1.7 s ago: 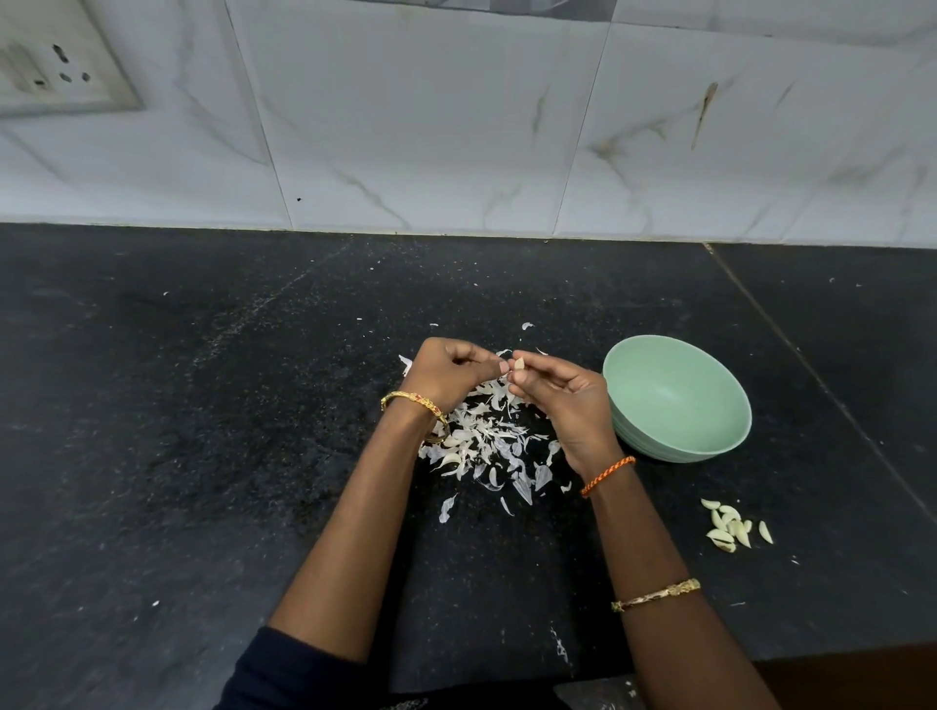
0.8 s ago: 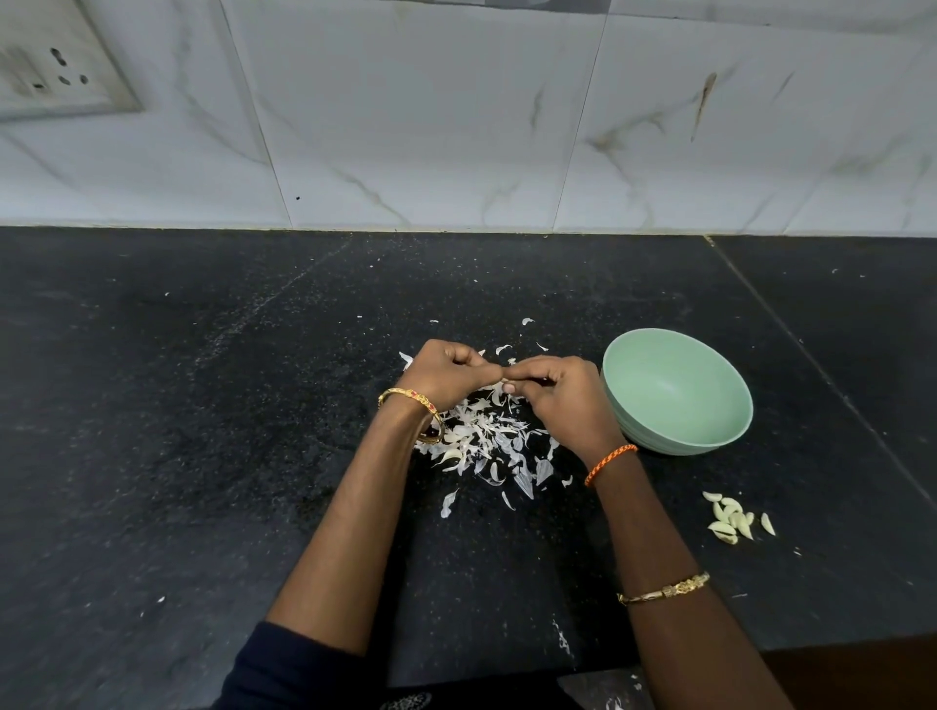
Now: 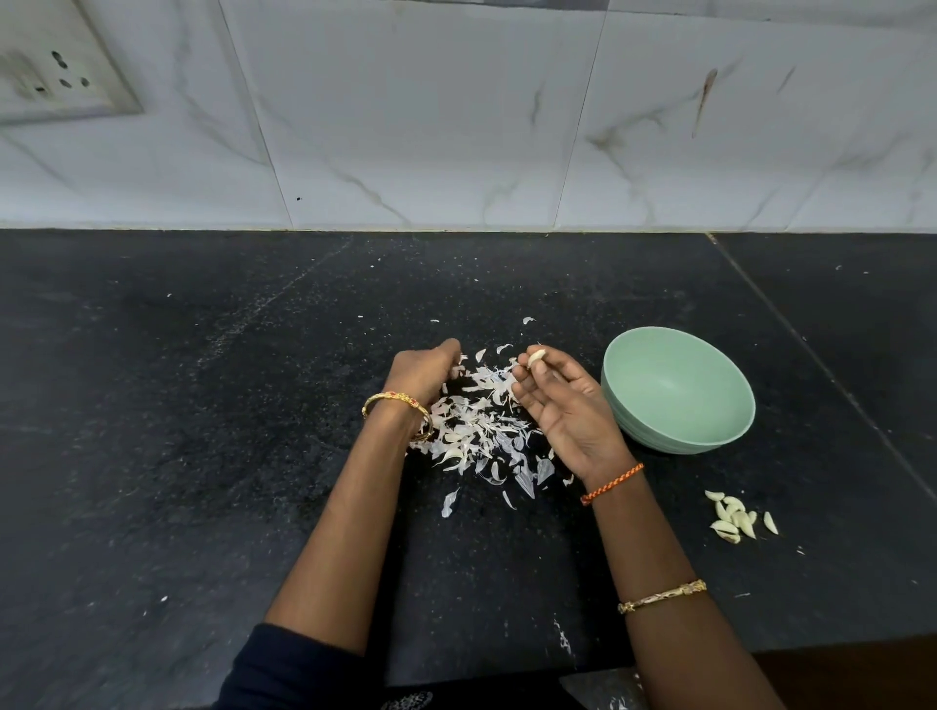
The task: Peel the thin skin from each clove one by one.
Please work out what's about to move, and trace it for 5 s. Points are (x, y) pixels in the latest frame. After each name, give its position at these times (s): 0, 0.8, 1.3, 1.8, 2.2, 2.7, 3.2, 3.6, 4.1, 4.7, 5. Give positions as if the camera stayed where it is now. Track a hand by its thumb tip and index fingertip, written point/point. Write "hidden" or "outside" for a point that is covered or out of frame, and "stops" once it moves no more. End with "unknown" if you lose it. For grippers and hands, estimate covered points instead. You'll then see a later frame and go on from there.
small pale garlic clove: (536, 356) (521, 368) (511, 387) (501, 380) (503, 378) (515, 371) (510, 372) (501, 379) (509, 371) stops
left hand: (459, 357)/(452, 370) (513, 369)/(512, 370) (502, 381)/(499, 383) (497, 371)/(494, 384) (489, 366)/(480, 378) (494, 363)/(478, 366) (517, 369)/(504, 376) (503, 377)/(498, 378) (502, 362)/(497, 377) (511, 369)/(510, 367) (507, 366)/(507, 365)
right hand: (533, 369)/(527, 350) (530, 375)/(523, 363) (520, 392)/(513, 379) (496, 397)/(497, 379) (504, 384)/(499, 369) (523, 375)/(514, 365) (507, 386)/(506, 362) (505, 390)/(500, 367) (504, 385)/(506, 363) (518, 372)/(518, 359) (516, 377)/(515, 362)

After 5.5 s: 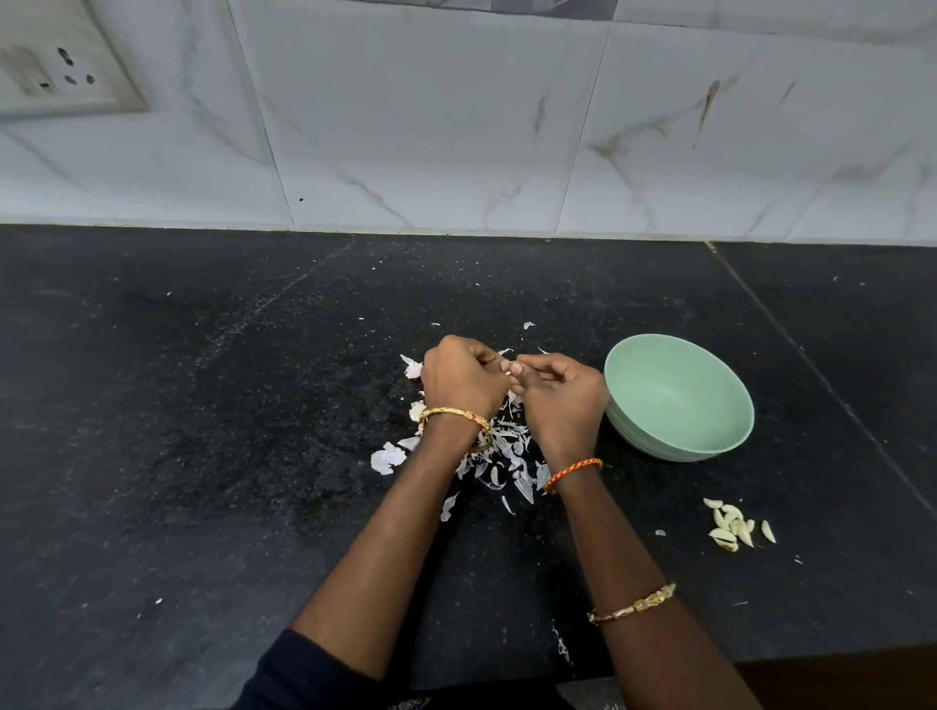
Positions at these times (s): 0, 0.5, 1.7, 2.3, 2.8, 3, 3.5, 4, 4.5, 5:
small pale garlic clove: (511, 367) (501, 363) (509, 350) (521, 340) (522, 337) (520, 340) (522, 358) (521, 358) (514, 360) (525, 369)
left hand: (501, 360)/(500, 365) (494, 361)/(489, 362) (491, 347)/(498, 354) (492, 343)/(487, 363) (510, 341)/(512, 340) (509, 342)/(513, 345) (483, 331)/(493, 345) (515, 360)/(515, 357) (489, 348)/(490, 369) (520, 375)/(520, 367)
right hand: (512, 366)/(512, 360) (505, 370)/(505, 361) (510, 356)/(513, 351) (525, 352)/(520, 342) (524, 350)/(516, 340) (519, 355)/(516, 340) (519, 363)/(518, 348) (524, 365)/(522, 349) (521, 363)/(514, 363) (531, 357)/(513, 375)

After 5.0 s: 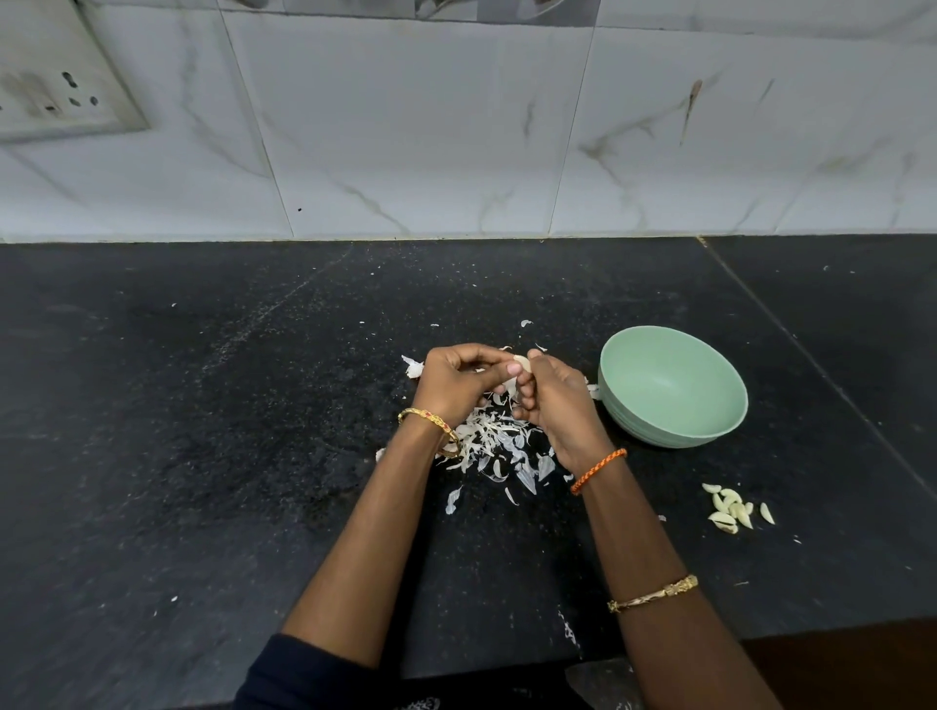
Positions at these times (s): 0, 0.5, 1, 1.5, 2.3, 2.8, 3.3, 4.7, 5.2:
left hand: (518, 369)/(518, 362) (514, 375)/(517, 373) (512, 367)/(514, 363) (513, 358)/(516, 356) (521, 364)/(521, 365) (518, 358)/(524, 354) (527, 365)/(530, 362) (488, 351)/(480, 377) (517, 384)/(516, 385)
right hand: (528, 352)/(512, 370) (525, 372)/(520, 381) (529, 366)/(524, 373) (523, 359)/(517, 368) (532, 360)/(529, 367) (537, 351)/(526, 369) (540, 350)/(535, 364) (528, 372)/(520, 360) (521, 392)/(522, 379)

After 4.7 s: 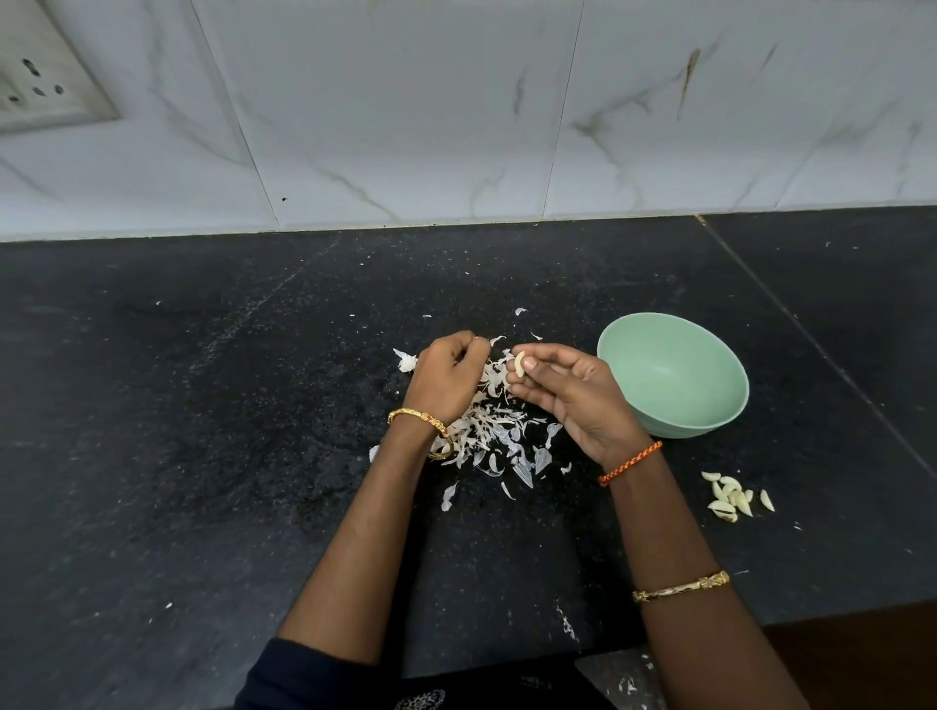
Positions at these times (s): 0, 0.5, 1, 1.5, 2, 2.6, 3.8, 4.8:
small pale garlic clove: (520, 363) (514, 373) (522, 394) (545, 406) (600, 466) (579, 480) (770, 498) (758, 500)
left hand: (481, 343)/(472, 371) (510, 376)/(510, 377) (482, 369)/(481, 409) (510, 392)/(510, 399) (580, 462)/(588, 459) (565, 479)/(559, 466) (711, 508)/(710, 484) (370, 349)/(390, 369)
right hand: (522, 364)/(513, 351) (515, 385)/(515, 371) (519, 397)/(515, 394) (551, 412)/(547, 402) (612, 470)/(606, 463) (642, 487)/(618, 464) (794, 501)/(779, 488) (456, 380)/(436, 381)

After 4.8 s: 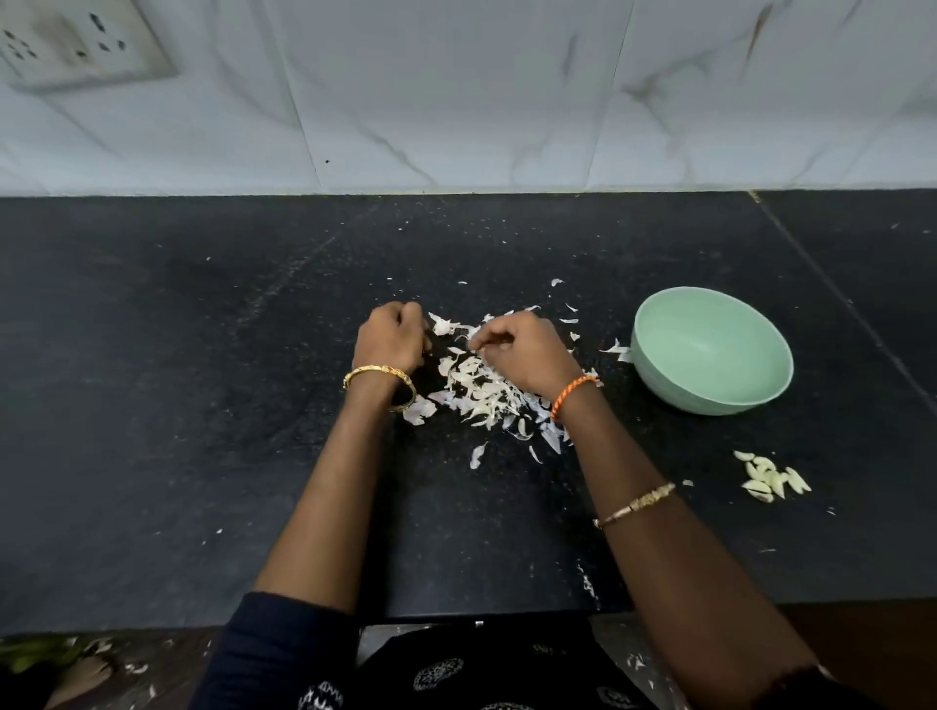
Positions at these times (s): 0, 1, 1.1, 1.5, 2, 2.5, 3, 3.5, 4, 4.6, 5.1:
small pale garlic clove: hidden (497, 312) (495, 311) (505, 328) (514, 337) (517, 329) (520, 330) (533, 345) (522, 336) (506, 329) (517, 322)
left hand: (408, 310)/(427, 331) (487, 308)/(487, 315) (491, 308)/(491, 318) (510, 341)/(498, 332) (510, 346)/(511, 345) (512, 329)/(513, 337) (519, 341)/(524, 347) (527, 332)/(529, 335) (517, 331)/(517, 336) (502, 324)/(503, 327) (518, 321)/(511, 333)
right hand: (490, 345)/(471, 345) (488, 314)/(488, 310) (495, 311)/(494, 312) (507, 329)/(506, 315) (519, 343)/(518, 339) (521, 313)/(526, 320) (524, 340)/(522, 324) (532, 352)/(529, 332) (526, 349)/(531, 333) (547, 323)/(541, 316) (526, 323)/(520, 320)

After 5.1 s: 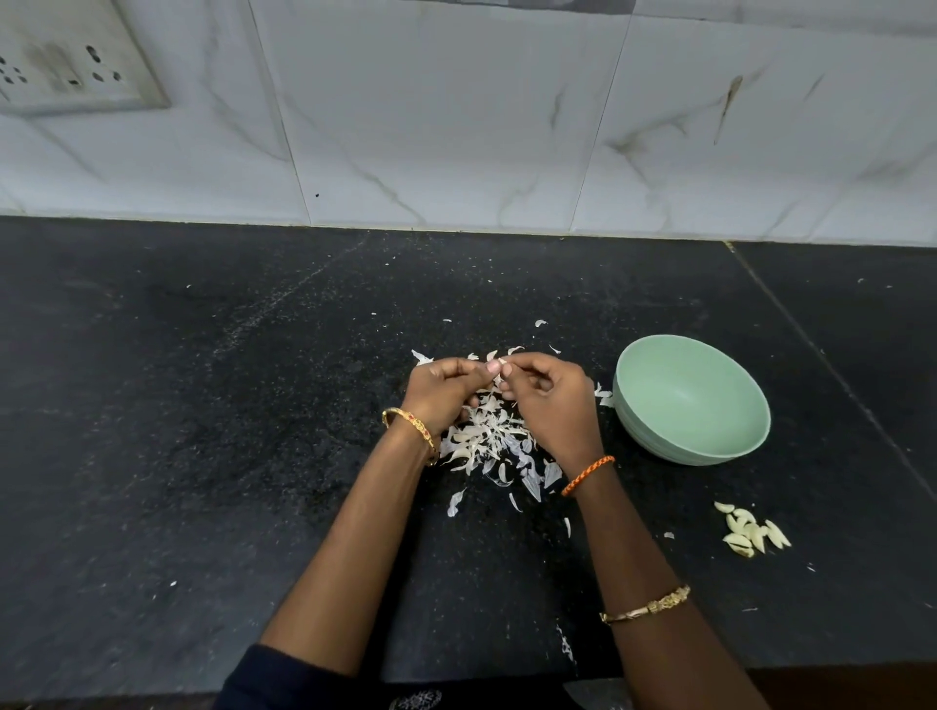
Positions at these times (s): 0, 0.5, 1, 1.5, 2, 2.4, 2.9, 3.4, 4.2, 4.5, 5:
small pale garlic clove: (499, 365) (511, 370) (524, 367) (522, 388) (522, 378) (514, 374) (510, 368) (517, 370) (528, 378) (521, 379) (516, 376)
left hand: (500, 364)/(493, 376) (503, 369)/(509, 366) (507, 368)/(514, 371) (510, 390)/(516, 385) (513, 378)/(513, 382) (504, 369)/(503, 378) (509, 371)/(504, 380) (508, 375)/(508, 378) (517, 374)/(516, 372) (517, 375)/(517, 378) (512, 381)/(515, 377)
right hand: (508, 366)/(503, 363) (516, 373)/(518, 362) (526, 377)/(524, 357) (528, 397)/(526, 380) (523, 389)/(524, 373) (503, 387)/(505, 361) (511, 380)/(506, 366) (522, 372)/(513, 374) (531, 379)/(528, 376) (518, 393)/(521, 379) (509, 391)/(512, 383)

